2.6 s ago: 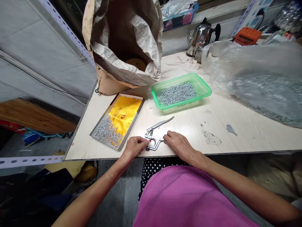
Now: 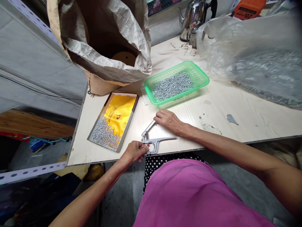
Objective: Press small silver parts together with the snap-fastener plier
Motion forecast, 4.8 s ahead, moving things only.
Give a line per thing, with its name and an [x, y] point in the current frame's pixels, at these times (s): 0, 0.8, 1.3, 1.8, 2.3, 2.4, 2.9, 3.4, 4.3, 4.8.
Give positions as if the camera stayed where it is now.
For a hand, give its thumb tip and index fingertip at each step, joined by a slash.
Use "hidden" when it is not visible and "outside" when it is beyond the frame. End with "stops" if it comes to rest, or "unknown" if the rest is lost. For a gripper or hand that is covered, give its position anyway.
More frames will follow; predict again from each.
silver snap-fastener plier: [153, 137] [154, 139] [156, 138] [157, 138] [156, 138] [156, 140] [160, 139] [160, 139] [153, 139] [152, 133]
left hand: [151, 148]/[146, 153] [150, 149]/[147, 153] [150, 149]/[149, 152] [151, 149]/[149, 152] [150, 147]/[148, 153] [149, 146]/[147, 149] [165, 149]/[161, 130] [167, 143]/[162, 137] [145, 146]/[143, 151] [143, 141]/[144, 141]
right hand: [157, 120]/[157, 121] [159, 121]/[158, 122] [163, 124]/[162, 123] [163, 145]/[162, 125] [163, 143]/[162, 128] [163, 142]/[162, 130] [169, 142]/[162, 131] [165, 139]/[167, 140] [164, 140]/[160, 136] [163, 136]/[160, 136]

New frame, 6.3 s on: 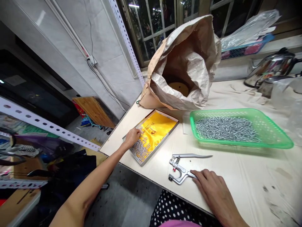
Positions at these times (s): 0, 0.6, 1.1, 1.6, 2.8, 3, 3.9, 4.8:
silver snap-fastener plier: [182, 168] [181, 166] [183, 165] [184, 165] [183, 167] [183, 168] [183, 171] [187, 178]
left hand: [139, 133]/[140, 134] [145, 135]/[146, 137] [167, 165]/[168, 165] [180, 172]/[174, 175] [179, 179]/[173, 179] [181, 184]/[173, 181] [180, 186]/[174, 185] [180, 186]/[174, 188]
right hand: [195, 179]/[191, 172] [195, 177]/[192, 171] [197, 176]/[192, 171] [197, 176]/[194, 173] [197, 175]/[196, 175] [196, 177]/[195, 176] [194, 155]/[194, 157] [199, 188]/[200, 172]

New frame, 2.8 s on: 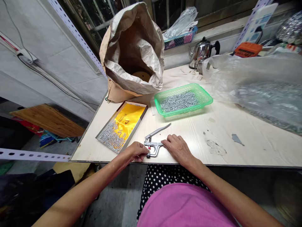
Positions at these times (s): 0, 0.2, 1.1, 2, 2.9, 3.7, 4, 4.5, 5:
silver snap-fastener plier: [155, 142] [155, 143] [155, 145] [158, 149] [160, 147] [154, 145] [154, 142] stops
left hand: [152, 152]/[147, 154] [154, 155]/[148, 156] [154, 157]/[150, 159] [154, 157]/[149, 160] [163, 149]/[161, 145] [151, 167]/[153, 164] [150, 152]/[146, 156] [168, 161]/[163, 152] [182, 163]/[169, 144]
right hand: [165, 144]/[165, 144] [165, 145]/[164, 145] [161, 130]/[162, 132] [167, 152]/[166, 141] [168, 145]/[168, 147] [164, 146]/[163, 146] [164, 145]/[163, 145] [161, 134]/[157, 133] [158, 129]/[159, 129]

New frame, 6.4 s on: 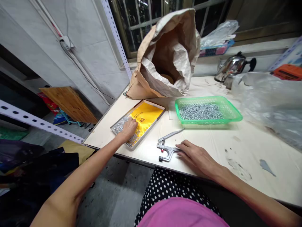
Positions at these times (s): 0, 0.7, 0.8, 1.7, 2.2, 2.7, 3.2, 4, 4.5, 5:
silver snap-fastener plier: [168, 146] [169, 145] [170, 145] [172, 148] [170, 148] [171, 149] [175, 149] [180, 150] [173, 150] [174, 151]
left hand: [135, 126]/[136, 128] [167, 149]/[163, 152] [168, 150]/[162, 153] [170, 159]/[163, 160] [169, 159]/[163, 161] [170, 159]/[163, 161] [175, 158]/[176, 146] [183, 154]/[179, 148] [202, 179]/[197, 164] [201, 185]/[193, 161]
right hand: [179, 153]/[176, 151] [177, 150]/[177, 151] [177, 150]/[177, 151] [177, 158]/[175, 146] [180, 158]/[175, 135] [180, 156]/[181, 143] [180, 155]/[182, 145] [185, 152]/[186, 150] [191, 136]/[192, 137] [162, 156]/[165, 157]

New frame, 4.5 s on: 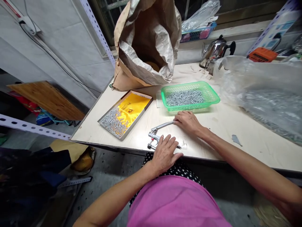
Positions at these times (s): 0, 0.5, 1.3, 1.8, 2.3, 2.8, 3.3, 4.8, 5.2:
left hand: [183, 156]/[180, 145] [183, 161]/[177, 143] [125, 121]/[124, 125] [126, 122]/[126, 124] [144, 137]/[144, 139] [152, 136]/[148, 139] [156, 138]/[148, 141] [158, 138]/[156, 134] [166, 140]/[166, 124]
right hand: [175, 121]/[176, 122] [149, 142]/[152, 142] [173, 120]/[169, 113] [169, 142]/[167, 140] [168, 140]/[166, 139] [168, 139]/[168, 141] [170, 139]/[168, 141] [168, 139]/[167, 131] [172, 143]/[171, 127]

